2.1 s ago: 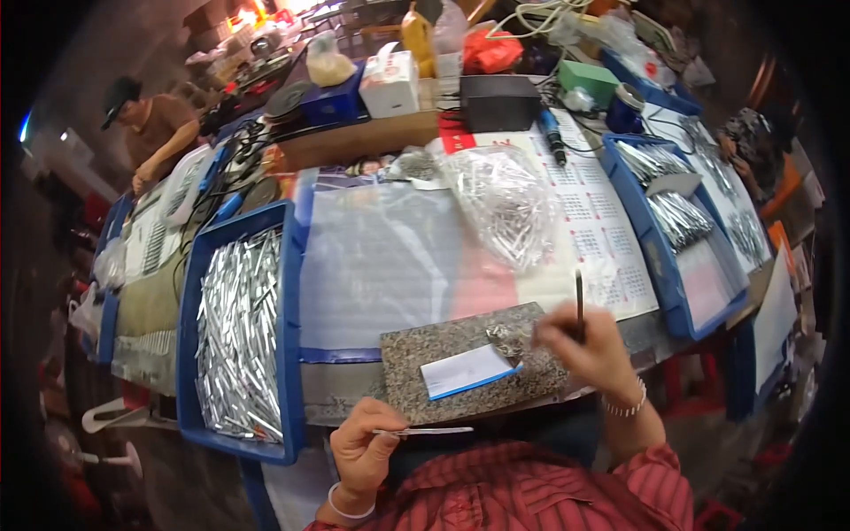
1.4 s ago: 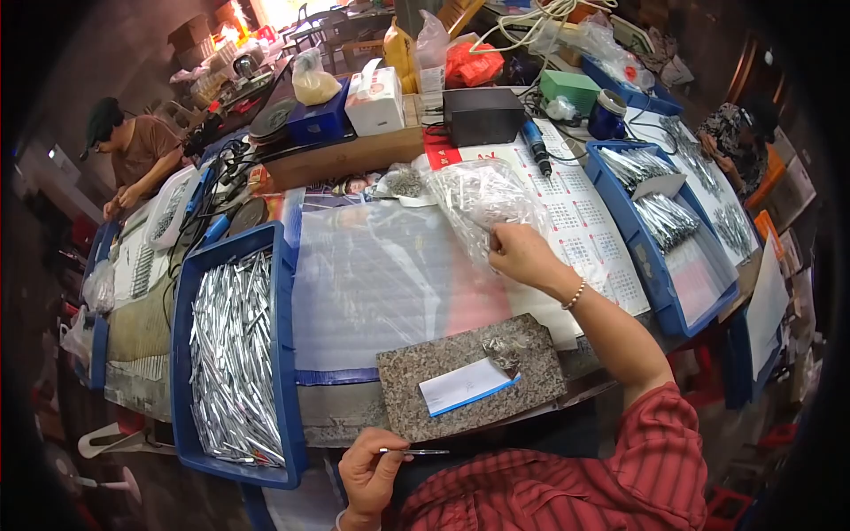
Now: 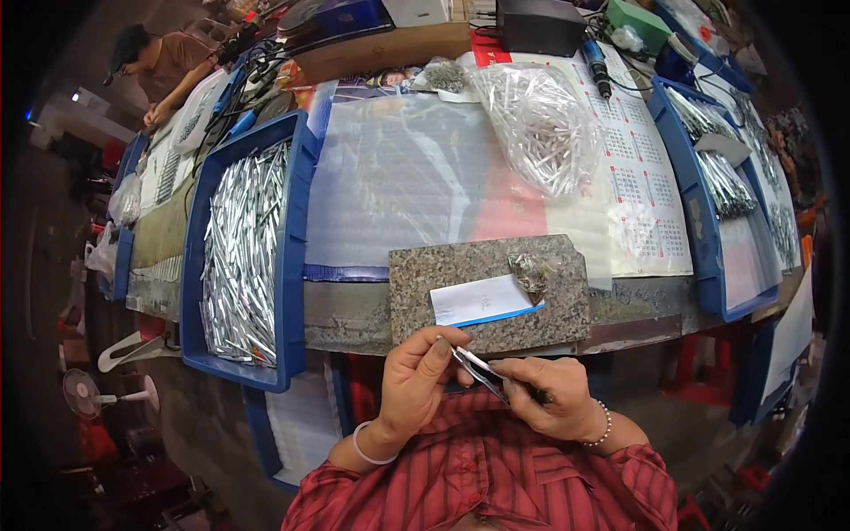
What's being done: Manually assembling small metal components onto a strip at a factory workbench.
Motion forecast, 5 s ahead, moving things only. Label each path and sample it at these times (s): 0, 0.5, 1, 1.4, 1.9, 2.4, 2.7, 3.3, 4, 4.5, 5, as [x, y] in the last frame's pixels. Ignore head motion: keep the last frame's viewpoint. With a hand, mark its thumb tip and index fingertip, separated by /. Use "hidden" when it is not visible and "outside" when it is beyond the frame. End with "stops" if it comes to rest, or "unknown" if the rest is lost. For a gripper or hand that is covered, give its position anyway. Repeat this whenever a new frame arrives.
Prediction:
black-handled screwdriver: [537, 394] [535, 403] [501, 427] [514, 430] [563, 325] [538, 313] [538, 329] [506, 326] [517, 315] [594, 349] [573, 340]
long silver metal strip: [473, 370] [470, 366] [465, 368] [474, 379] [482, 319] [477, 319] [477, 321] [454, 326] [456, 322] [468, 318] [447, 345]
short silver metal piece: [478, 361] [468, 358] [462, 363] [475, 379] [474, 319] [471, 319] [471, 322] [449, 326] [447, 323] [454, 320] [434, 348]
left hand: [437, 345]/[463, 337] [437, 342]/[462, 333] [442, 343]/[461, 342] [455, 376]/[471, 372] [457, 332]/[459, 313] [450, 339]/[461, 316] [451, 340]/[458, 315] [435, 335]/[434, 320] [427, 337]/[430, 319] [427, 333]/[428, 322] [407, 360]/[402, 352]
right hand: [508, 387]/[495, 366] [506, 383]/[492, 365] [487, 400]/[475, 378] [511, 390]/[499, 381] [545, 330]/[540, 305] [508, 329]/[512, 308] [499, 332]/[505, 311] [458, 335]/[467, 316] [479, 312]/[476, 305] [519, 327]/[513, 304] [550, 337]/[528, 329]

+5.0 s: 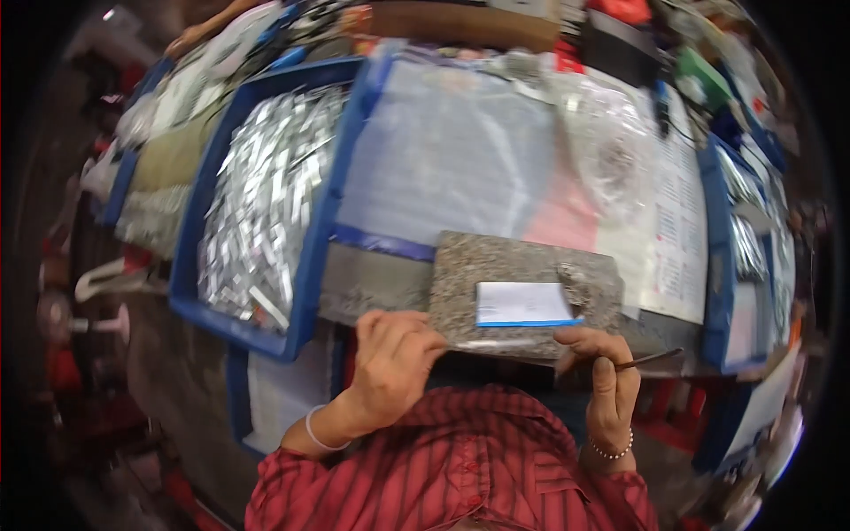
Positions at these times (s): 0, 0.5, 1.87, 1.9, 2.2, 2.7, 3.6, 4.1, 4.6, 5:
black-handled screwdriver: [619, 366] [527, 386] hidden hidden [480, 411] [461, 413] [455, 416] [535, 352] [557, 394] [657, 287]
long silver metal strip: [489, 345] [342, 377] hidden hidden hidden hidden hidden hidden hidden hidden
short silver metal piece: [474, 345] [334, 382] hidden hidden hidden hidden hidden hidden hidden hidden
long silver metal strip: hidden hidden hidden hidden hidden [262, 294] [226, 272] [486, 365] [514, 378] [503, 392]
left hand: [440, 352]/[441, 344] [318, 394]/[315, 393] [359, 526]/outside [382, 518]/outside [201, 263]/[200, 239] [261, 301]/[262, 288] [216, 270]/[206, 266] [456, 381]/[453, 371] [517, 391]/[528, 371] [487, 393]/[501, 385]
right hand: [601, 360]/[577, 347] [489, 406]/[489, 403] [461, 434]/[459, 422] [465, 433]/[463, 421] [471, 425]/[468, 412] [457, 427]/[457, 415] [457, 426]/[458, 415] [478, 386]/[475, 363] [519, 412]/[514, 396] [622, 303]/[618, 296]

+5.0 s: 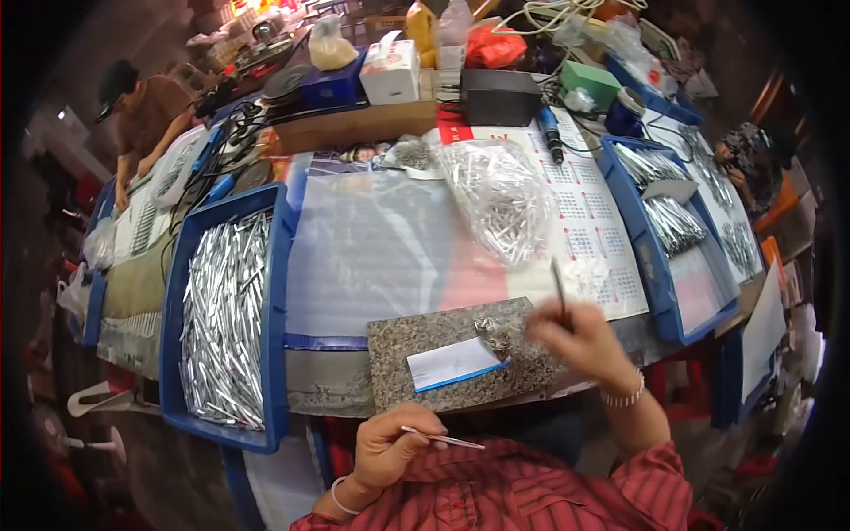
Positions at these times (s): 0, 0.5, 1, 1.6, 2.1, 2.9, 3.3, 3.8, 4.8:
black-handled screwdriver: [563, 307] [492, 226] [513, 404] [506, 421] [502, 448] [483, 465] [496, 483] [536, 390] [572, 384]
long silver metal strip: [442, 438] [414, 433] [443, 416] [452, 440] [450, 432] [445, 423] [461, 455] [422, 389] [453, 364]
short silver metal piece: hidden hidden hidden [451, 426] [443, 422] [440, 419] [459, 456] [411, 393] [442, 370]
left hand: [427, 442]/[440, 433] [396, 429]/[405, 419] [443, 419]/[451, 408] [421, 422]/[433, 411] [414, 413]/[434, 398] [425, 410]/[439, 406] [450, 455]/[460, 457] [394, 400]/[401, 401] [425, 386]/[429, 371]
right hand: [533, 333]/[530, 328] [509, 235]/[506, 229] [482, 413]/[475, 386] [472, 435]/[465, 428] [470, 439]/[458, 423] [473, 445]/[452, 426] [490, 458]/[472, 453] [514, 394]/[490, 379] [586, 386]/[537, 367]

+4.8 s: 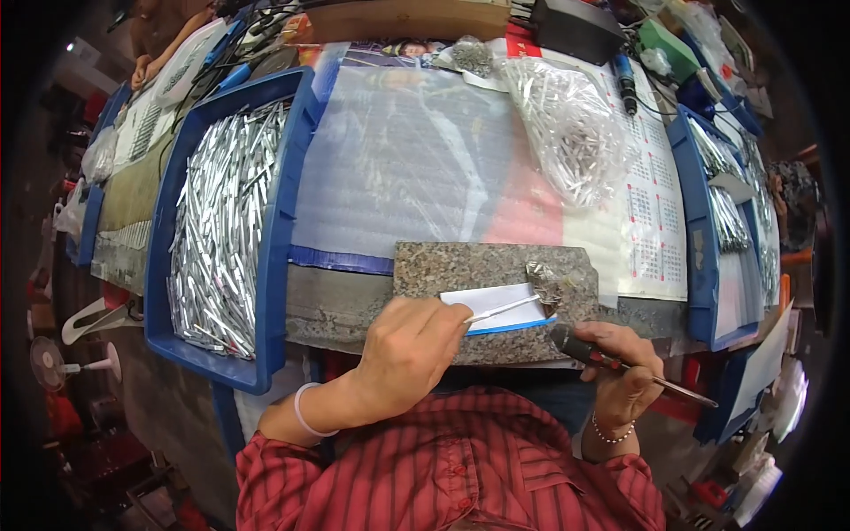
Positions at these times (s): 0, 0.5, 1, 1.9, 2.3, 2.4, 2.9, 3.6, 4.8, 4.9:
black-handled screwdriver: [630, 369] [635, 403] [571, 332] [577, 354] [512, 398] [504, 350] [496, 346] [631, 380] [625, 386] [578, 350]
long silver metal strip: [497, 311] [501, 323] [496, 324] [472, 332] [461, 327] [458, 326] [457, 321] [482, 330] stops
short silver metal piece: [482, 316] [489, 325] [489, 325] [462, 332] hidden hidden hidden [468, 331] stops
left hand: [457, 331]/[467, 316] [460, 343]/[476, 316] [459, 341]/[472, 316] [440, 339]/[442, 331] [440, 338]/[440, 332] [441, 338]/[442, 332] [440, 341]/[440, 334] [443, 341]/[443, 331] stops
right hand: [649, 378]/[590, 336] [602, 388]/[593, 352] [536, 327]/[528, 317] [539, 346]/[517, 323] [466, 362]/[474, 338] [454, 349]/[469, 334] [458, 351]/[465, 336] [614, 385]/[591, 342] [573, 357]/[564, 343] [559, 345]/[552, 334]

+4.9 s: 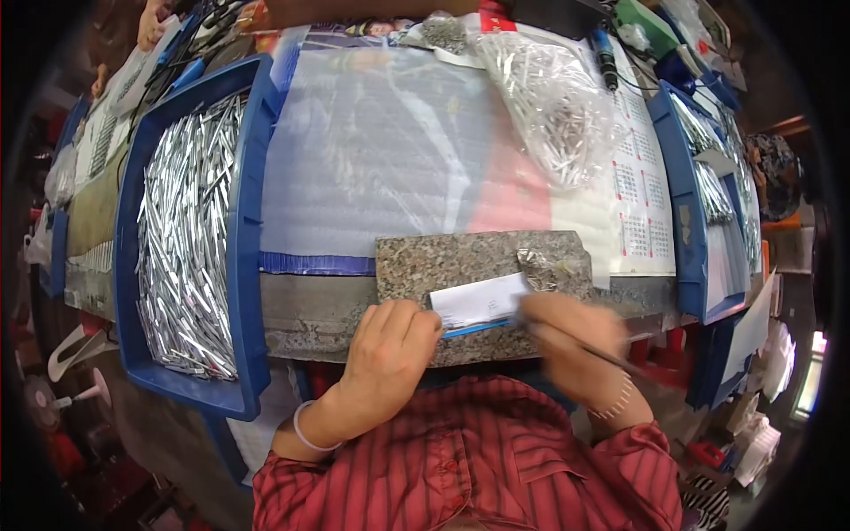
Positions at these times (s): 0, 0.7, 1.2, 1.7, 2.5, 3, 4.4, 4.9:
black-handled screwdriver: [582, 345] [569, 340] [557, 356] [517, 372] [448, 407] [440, 411] [576, 273] [543, 280]
long silver metal strip: [471, 325] [483, 380] [471, 387] [450, 404] hidden hidden hidden hidden
short silver metal piece: [457, 328] [476, 383] [469, 388] [448, 406] hidden hidden hidden hidden
white card with blue edge: [483, 304] [483, 304] [483, 304] [483, 304] [483, 304] [483, 304] [464, 300] [447, 297]
clump of small metal pins: [537, 271] [537, 271] [537, 271] [537, 271] [537, 271] [537, 271] [533, 288] [511, 288]
left hand: [435, 337]/[434, 330] [437, 403]/[434, 401] [430, 408]/[427, 405] [425, 423]/[428, 411] [211, 370]/[213, 370] [233, 408]/[227, 401] [433, 362]/[422, 312] [430, 363]/[408, 309]
right hand: [562, 343]/[552, 330] [535, 354]/[522, 344] [511, 372]/[505, 363] [476, 392]/[471, 388] [433, 415]/[425, 408] [434, 423]/[425, 410] [545, 283]/[552, 275] [522, 289]/[532, 284]

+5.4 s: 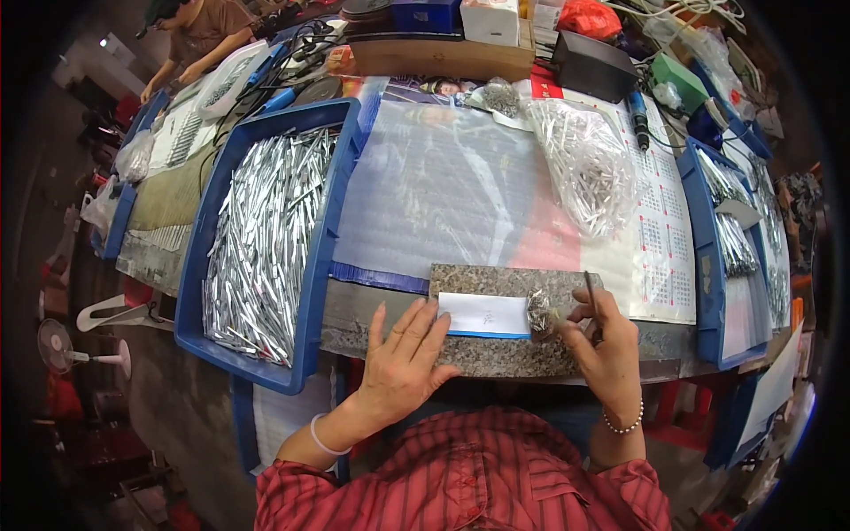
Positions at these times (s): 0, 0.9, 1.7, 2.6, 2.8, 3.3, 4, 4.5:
black-handled screwdriver: [594, 313] [489, 416] [471, 427] [640, 263] [595, 180] [582, 173] [576, 375] [542, 414]
long silver metal strip: hidden hidden hidden [456, 420] [444, 419] [439, 414] [470, 408] [482, 406]
short silver metal piece: hidden hidden hidden hidden hidden hidden [531, 388] [497, 410]
left hand: [458, 368]/[442, 320] [264, 333]/[260, 319] [215, 340]/[212, 317] [436, 423]/[450, 414] [420, 420]/[428, 409] [426, 408]/[434, 402] [463, 392]/[477, 382] [474, 394]/[485, 390]
right hand: [562, 328]/[577, 298] [477, 434]/[478, 422] [467, 438]/[464, 422] [595, 294]/[594, 291] [593, 192]/[594, 186] [587, 183]/[592, 180] [551, 401]/[544, 383] [510, 430]/[506, 406]

